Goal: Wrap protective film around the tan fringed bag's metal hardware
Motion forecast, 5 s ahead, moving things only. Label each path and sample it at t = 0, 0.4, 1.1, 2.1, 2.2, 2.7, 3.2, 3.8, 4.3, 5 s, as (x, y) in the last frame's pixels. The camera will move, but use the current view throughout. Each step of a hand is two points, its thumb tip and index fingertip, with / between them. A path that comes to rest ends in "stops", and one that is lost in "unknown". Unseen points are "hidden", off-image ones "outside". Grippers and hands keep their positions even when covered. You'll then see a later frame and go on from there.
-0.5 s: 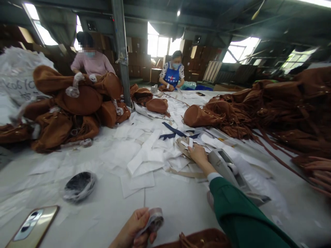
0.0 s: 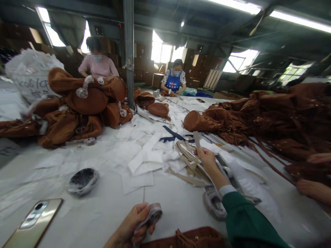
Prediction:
coiled strap in clear film: (154, 214) (149, 218) outside outside outside outside outside outside outside outside
beige cardboard strip: (198, 144) (198, 178) outside outside outside outside hidden hidden outside outside
left hand: (150, 205)/(153, 216) (144, 210)/(151, 215) outside outside outside outside outside outside outside outside
right hand: (198, 148)/(195, 151) (198, 192)/(194, 192) outside outside outside outside outside outside outside outside

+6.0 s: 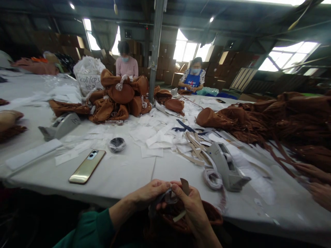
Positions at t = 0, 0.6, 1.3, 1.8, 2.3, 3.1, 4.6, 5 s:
coiled strap in clear film: (170, 195) (170, 190) (169, 192) (168, 185) (164, 182) (168, 188) (168, 195) (170, 203)
beige cardboard strip: (185, 193) (184, 194) (180, 194) (190, 189) (200, 198) (181, 196) (173, 198) (166, 193)
left hand: (170, 183)/(177, 192) (168, 183)/(171, 194) (172, 190)/(170, 200) (165, 178)/(167, 189) (163, 177)/(164, 185) (166, 184)/(165, 180) (168, 191)/(170, 196) (170, 199)/(174, 203)
right hand: (172, 185)/(169, 183) (169, 191)/(168, 180) (168, 190)/(165, 186) (183, 175)/(174, 178) (205, 183)/(196, 189) (180, 187)/(174, 188) (175, 208)/(175, 197) (181, 213)/(174, 208)

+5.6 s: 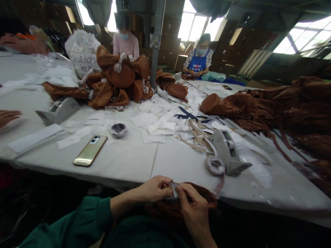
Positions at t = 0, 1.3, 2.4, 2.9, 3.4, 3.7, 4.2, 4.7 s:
coiled strap in clear film: (173, 191) (182, 198) (186, 179) (182, 174) (178, 165) (181, 170) (178, 170) (179, 176)
beige cardboard strip: (172, 186) (180, 180) hidden hidden hidden hidden hidden hidden
left hand: (180, 190)/(175, 197) (188, 185)/(185, 198) (188, 181)/(190, 182) (186, 171)/(186, 179) (181, 158)/(177, 166) (185, 165)/(177, 171) (180, 159)/(176, 167) (182, 166)/(176, 175)
right hand: (177, 186)/(173, 185) (179, 208)/(180, 192) (189, 169)/(184, 172) (193, 173)/(185, 171) (194, 170)/(188, 170) (187, 170)/(185, 178) (204, 182)/(202, 190) (268, 189)/(263, 188)

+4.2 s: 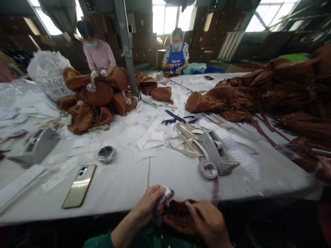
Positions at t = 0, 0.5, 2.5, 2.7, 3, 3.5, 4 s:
coiled strap in clear film: (166, 197) (168, 203) hidden (172, 202) stops
small piece of clear tape: hidden (252, 189) (245, 194) (215, 200) (181, 208) hidden hidden
left hand: (166, 185)/(164, 192) (168, 192)/(166, 201) unknown
right hand: (191, 206)/(191, 213) (252, 195)/(250, 190) (248, 198)/(246, 206) (216, 198)/(215, 204) (184, 208)/(184, 213) (174, 202)/(177, 210) (174, 199)/(178, 209)

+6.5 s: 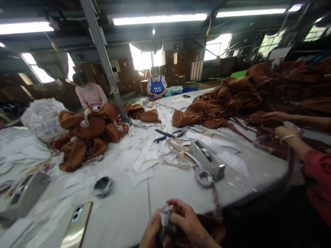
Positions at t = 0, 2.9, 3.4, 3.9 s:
coiled strap in clear film: (165, 216) hidden (146, 225) (146, 226)

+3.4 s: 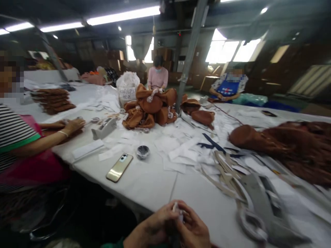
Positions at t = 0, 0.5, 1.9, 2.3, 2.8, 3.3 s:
left hand: (180, 213)/(185, 205) (179, 210)/(185, 207) (178, 202)/(178, 198) (181, 207)/(180, 203) (185, 212)/(179, 201) (184, 229)/(180, 201)
right hand: (176, 216)/(178, 204) (181, 212)/(178, 201) (185, 229)/(184, 212) (182, 235)/(179, 212) outside outside

